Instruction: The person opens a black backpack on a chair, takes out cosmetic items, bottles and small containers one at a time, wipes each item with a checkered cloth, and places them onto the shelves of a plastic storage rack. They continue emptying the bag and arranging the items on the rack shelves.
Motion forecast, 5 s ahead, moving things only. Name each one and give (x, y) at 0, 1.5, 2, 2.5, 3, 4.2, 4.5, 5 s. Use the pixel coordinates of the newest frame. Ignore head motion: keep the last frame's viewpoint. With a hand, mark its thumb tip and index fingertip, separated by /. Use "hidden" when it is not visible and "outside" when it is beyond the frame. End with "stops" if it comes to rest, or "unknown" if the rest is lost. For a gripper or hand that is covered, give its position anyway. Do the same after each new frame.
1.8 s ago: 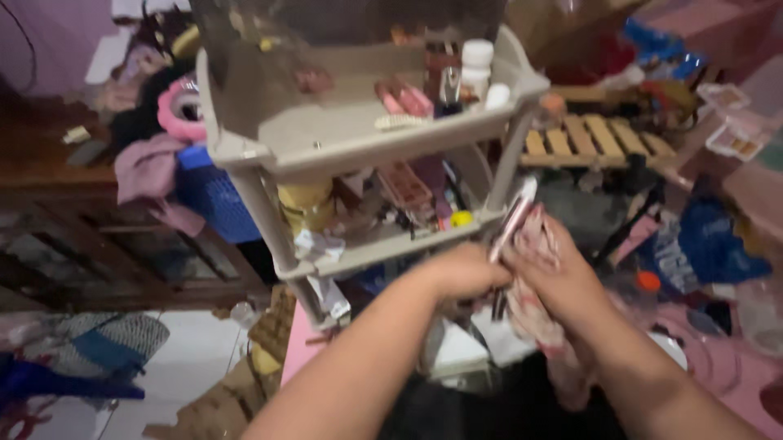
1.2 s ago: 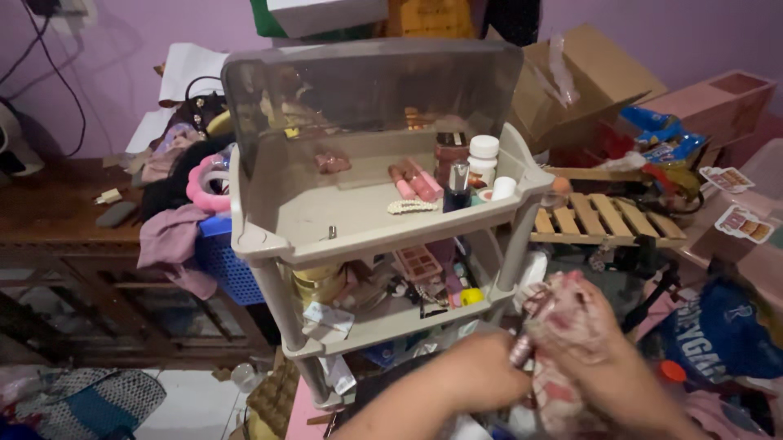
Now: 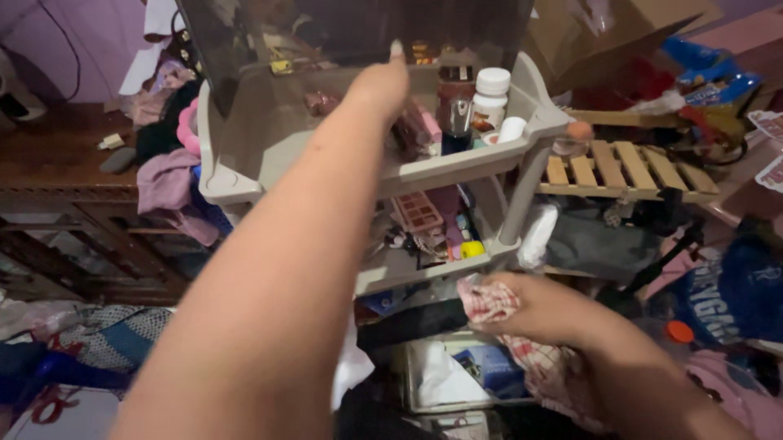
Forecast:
red and white checkered cloth: (520, 342) (639, 384) outside (697, 163) (584, 329) (499, 374) (512, 363) (532, 388)
cream perforated basket: (467, 373) (511, 353) (698, 172) (635, 145) (677, 161) stops
left hand: (400, 43)/(406, 91) (475, 313)/(474, 289) (664, 190)/(671, 154) (624, 176)/(628, 158) (484, 351)/(475, 363) (460, 381)/(441, 364) (477, 372)/(468, 349) (481, 391)/(491, 362)
right hand: (482, 326)/(478, 299) (606, 380)/(577, 347) outside (732, 155)/(700, 148) (592, 347)/(560, 325) (475, 376)/(470, 372) (471, 346)/(468, 352) (476, 334)/(468, 351)

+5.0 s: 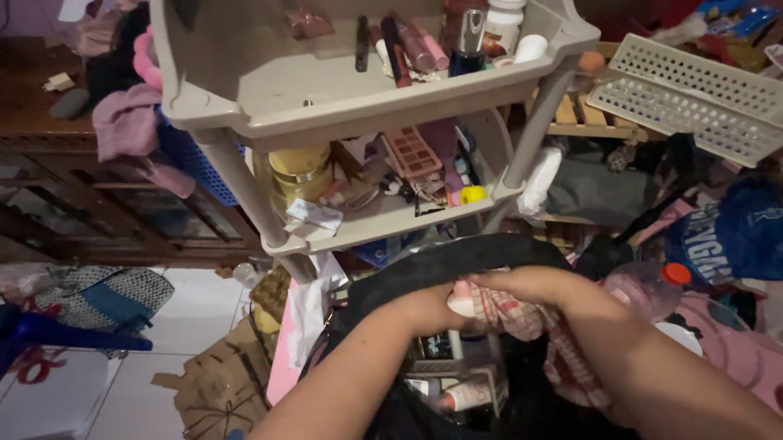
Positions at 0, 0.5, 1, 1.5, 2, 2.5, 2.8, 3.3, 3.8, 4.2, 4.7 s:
red and white checkered cloth: (532, 328) (524, 309) (543, 315) (543, 277) (524, 133) (503, 149) (536, 168) (647, 207) (615, 139) (608, 154) (638, 165)
lotion bottle with pink pump: (464, 303) (477, 295) (503, 307) (469, 205) outside outside (417, 88) (604, 134) (634, 11) (614, 6) (619, 31)
left hand: (483, 330)/(492, 303) (490, 323)/(463, 275) (502, 332)/(489, 292) (497, 260)/(415, 173) outside outside (410, 163)/(388, 76) (556, 200)/(553, 122) (618, 16)/(588, 10) (607, 22)/(598, 33) (556, 176)/(543, 208)
right hand: (477, 277)/(467, 294) (481, 262)/(494, 280) (491, 240)/(481, 247) (517, 278)/(519, 209) (473, 25)/outside (464, 56)/outside (506, 119)/(506, 34) (612, 190)/(593, 82) (616, 29)/(665, 0) (598, 58)/(629, 30) (645, 100)/(692, 63)

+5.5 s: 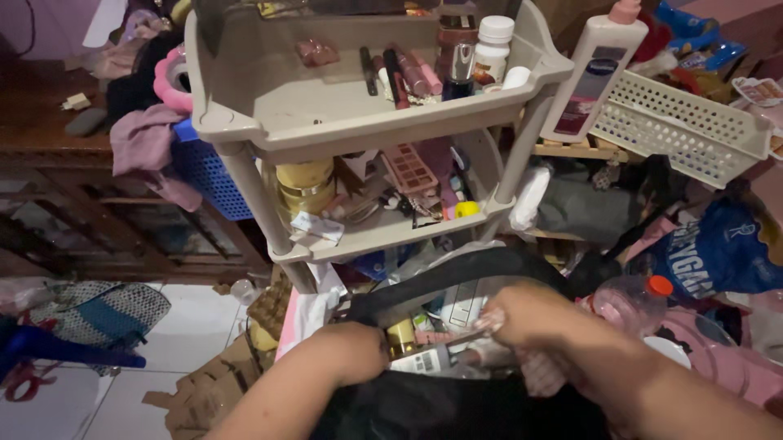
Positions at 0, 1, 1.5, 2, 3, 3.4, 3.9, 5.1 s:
red and white checkered cloth: (529, 361) (465, 323) (506, 286) (477, 351) (476, 295) (490, 313) (472, 326) (582, 328)
small clear bottle: hidden (414, 319) (376, 185) (374, 194) (374, 194) hidden hidden hidden
black packet with white lettering: hidden (442, 348) (442, 348) (442, 348) (425, 207) (368, 201) (369, 210) (369, 210)
grey perforated basket: (440, 354) (432, 344) (427, 337) (427, 337) (427, 337) (427, 337) (429, 356) (503, 360)
gold bangles on white card: hidden hidden hidden hidden hidden hidden (407, 370) (452, 337)
black backpack: (465, 367) (474, 386) stops
left hand: (383, 359)/(372, 357) (424, 337)/(417, 310) (397, 205)/(368, 194) (438, 291)/(429, 283) (426, 254)/(400, 235) (382, 202)/(345, 187) (379, 365)/(378, 338) (456, 343)/(410, 291)
right hand: (497, 331)/(495, 334) (451, 331)/(435, 266) (465, 255)/(471, 235) (481, 368)/(442, 341) (446, 253)/(452, 217) (442, 295)/(431, 275) (492, 326)/(468, 289) (541, 313)/(546, 311)

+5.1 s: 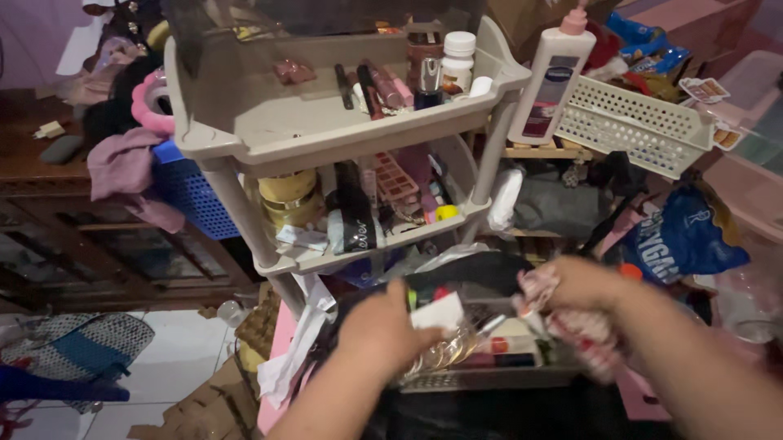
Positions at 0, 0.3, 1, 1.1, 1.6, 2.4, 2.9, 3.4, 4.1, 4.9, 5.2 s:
red and white checkered cloth: (565, 318) (550, 335) (473, 281) (471, 288) (507, 334) (464, 288) (517, 301) (552, 318) (534, 330) (542, 319) (500, 269)
grey perforated basket: (489, 348) (488, 355) (457, 332) stops
gold bangles on white card: (440, 332) (436, 342) (422, 223) (414, 197) (400, 200) stops
small red-capped bottle: (442, 296) hidden hidden hidden hidden (432, 253) (482, 242) (433, 207) stops
bunch of lipsticks and pencils: hidden hidden hidden hidden (439, 333) (439, 333) (439, 333) (439, 333) (463, 325) (476, 317) (474, 292)
left hand: (444, 338)/(398, 292) (427, 355)/(396, 317) (420, 239)/(414, 243) (406, 204)/(399, 216) (440, 272)/(442, 259) (458, 281)/(460, 288) (488, 249)/(465, 240) (450, 237)/(438, 213) (467, 338)/(449, 329) (473, 335)/(462, 325) (500, 317)/(495, 282)
right hand: (526, 306)/(530, 305) (538, 318)/(527, 301) (447, 238)/(446, 213) (447, 239)/(452, 201) (489, 328)/(490, 319) (459, 285)/(458, 244) (514, 233)/(504, 230) (553, 269)/(543, 254) (515, 299)/(501, 284) (538, 273)/(530, 255) (483, 263)/(501, 228)

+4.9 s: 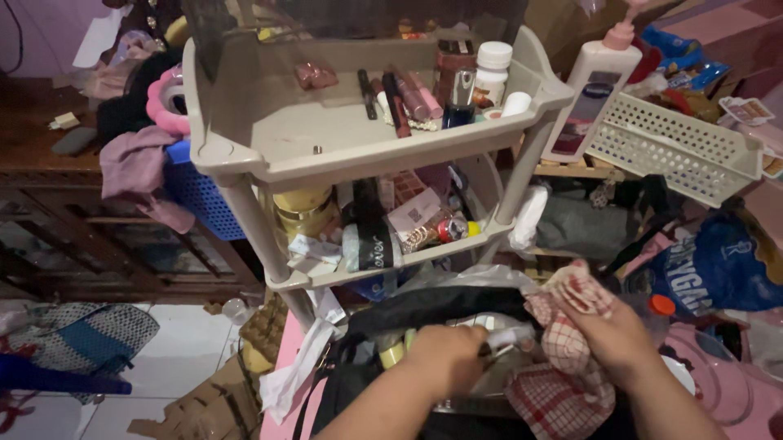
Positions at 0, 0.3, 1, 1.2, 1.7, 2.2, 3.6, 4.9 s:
red and white checkered cloth: (565, 348) (526, 297) (409, 252) (417, 260) (502, 285) (559, 353) (523, 305) (578, 326)
bunch of lipsticks and pencils: (495, 343) (498, 322) (348, 191) (348, 199) (331, 252) stops
silver-capped makeup tube: hidden hidden hidden hidden hidden (495, 353) (448, 183) hidden
left hand: (490, 362)/(479, 349) (525, 350)/(519, 310) (345, 221)/(321, 192) (344, 221)/(320, 204) (429, 267)/(423, 265) (470, 366)/(464, 353) (468, 193)/(458, 208) (518, 321)/(510, 308)
right hand: (563, 298)/(554, 277) (508, 290)/(528, 252) (395, 181)/(398, 171) (406, 193)/(414, 183) (495, 234)/(494, 220) (526, 337)/(535, 323) (510, 273)/(501, 251) (549, 299)/(547, 282)

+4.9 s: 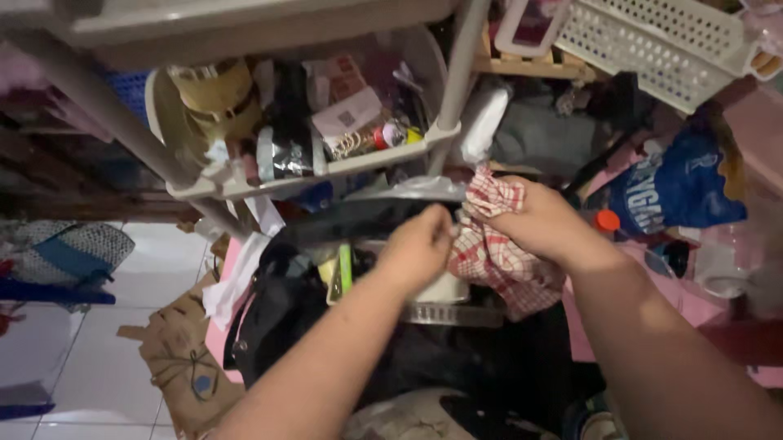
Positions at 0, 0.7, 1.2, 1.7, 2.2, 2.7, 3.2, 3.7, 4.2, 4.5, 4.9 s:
red and white checkered cloth: (504, 244) (484, 219) (493, 198) (492, 253) (457, 248) (440, 226) (459, 207) (453, 283) (460, 281) (500, 212) (457, 220)
small pale pink tube: (455, 229) (456, 161) (406, 140) (364, 122) stops
flat cream rectangular case: (443, 288) (443, 288) (443, 288) (439, 286) (399, 208) (398, 116) (353, 89) (349, 76) stops
sunglasses with white tag: (373, 281) (373, 281) (373, 281) (373, 281) (373, 281) (373, 281) (373, 281) (405, 291) (406, 277) (415, 248) (411, 165)
left hand: (450, 240)/(446, 228) (436, 136)/(450, 115) (345, 70)/(337, 86) (428, 312)/(419, 275) (382, 203)/(381, 196) (384, 176)/(382, 171) (359, 106)/(328, 90) (400, 304)/(392, 276) (406, 292)/(400, 268) (406, 265)/(398, 238) (401, 201)/(391, 193)
right hand: (477, 217)/(480, 199) (457, 204)/(458, 165) (492, 138)/(489, 121) (457, 217)/(451, 202) (428, 208)/(428, 176) (418, 198)/(415, 177) (435, 133)/(431, 126) (453, 289)/(456, 275) (449, 290)/(450, 266) (476, 195)/(468, 165) (462, 175)/(448, 166)

